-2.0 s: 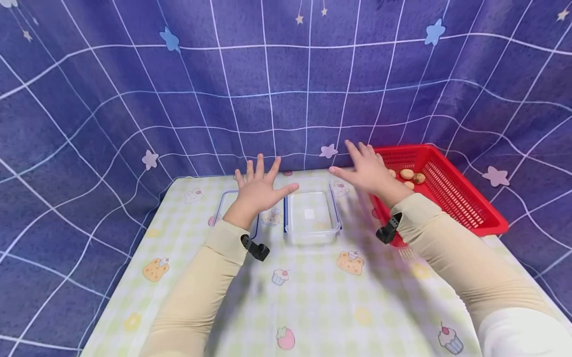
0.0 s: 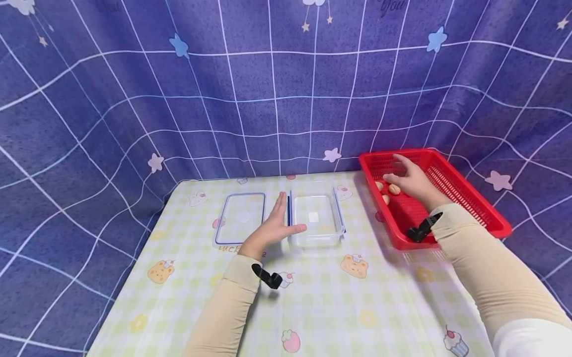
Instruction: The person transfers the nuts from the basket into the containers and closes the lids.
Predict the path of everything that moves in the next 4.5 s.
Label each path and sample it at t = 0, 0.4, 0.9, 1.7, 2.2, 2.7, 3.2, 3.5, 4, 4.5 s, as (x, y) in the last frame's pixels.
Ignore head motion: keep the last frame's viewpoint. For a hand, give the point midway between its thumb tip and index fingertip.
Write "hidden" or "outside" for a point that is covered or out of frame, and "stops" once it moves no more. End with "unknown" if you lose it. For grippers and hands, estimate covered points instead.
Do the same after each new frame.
right hand: (383, 165) (388, 166) (389, 167) (382, 178) (382, 186) (381, 192) (380, 195) (380, 196) (381, 200) (379, 201)

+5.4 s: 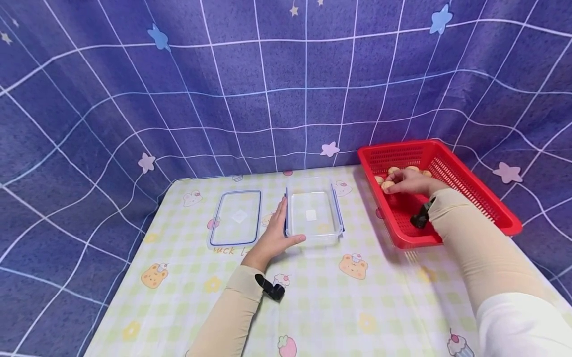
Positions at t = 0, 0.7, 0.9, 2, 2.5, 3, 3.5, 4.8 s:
tan walnut: (388, 186) (389, 178) (388, 175) (366, 163) (349, 165) (335, 167) (322, 171) (308, 180)
right hand: (380, 188) (382, 180) (381, 176) (358, 165) (341, 168) (328, 171) (315, 175) (300, 183)

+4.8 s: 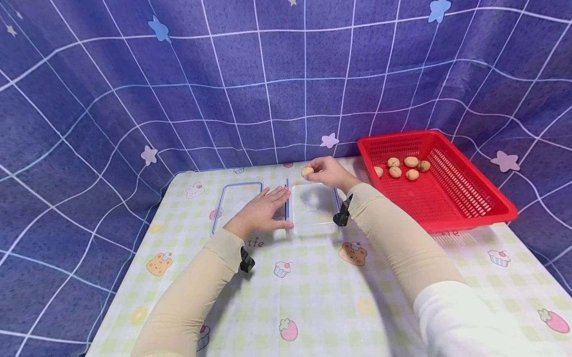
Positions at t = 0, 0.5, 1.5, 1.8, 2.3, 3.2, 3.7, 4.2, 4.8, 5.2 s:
tan walnut: (307, 172) (303, 170) (302, 190) stops
right hand: (300, 174) (296, 171) (305, 152) (318, 141) (342, 133) (369, 137) (373, 147) (370, 157) (370, 163) (370, 168)

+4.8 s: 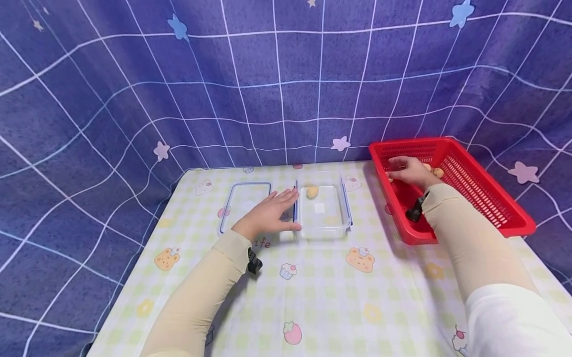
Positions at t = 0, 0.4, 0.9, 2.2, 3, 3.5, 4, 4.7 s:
tan walnut: (390, 178) (390, 178) (389, 176) (386, 156) (376, 148) (365, 149) (352, 153) (340, 160)
right hand: (382, 168) (381, 172) (381, 176) (379, 156) (369, 147) (358, 149) (346, 153) (333, 159)

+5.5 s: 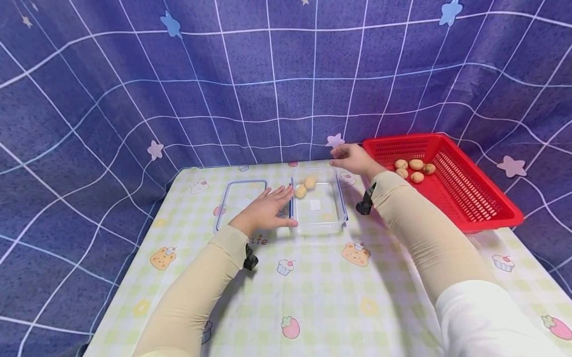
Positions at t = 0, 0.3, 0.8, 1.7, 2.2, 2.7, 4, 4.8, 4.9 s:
right hand: (326, 159) (328, 156) (342, 143) (390, 133) (399, 142) (401, 154) (407, 167) (408, 175) (408, 176)

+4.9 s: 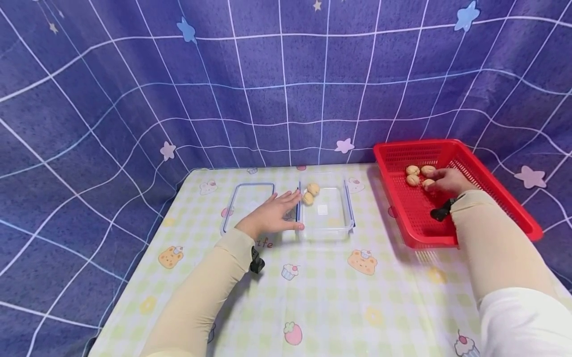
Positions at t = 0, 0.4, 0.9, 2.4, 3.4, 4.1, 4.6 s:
tan walnut: (428, 184) (429, 180) (429, 170) (410, 152) (386, 149) (370, 149) (356, 152)
right hand: (420, 183) (421, 180) (421, 168) (402, 151) (377, 148) (361, 148) (348, 151)

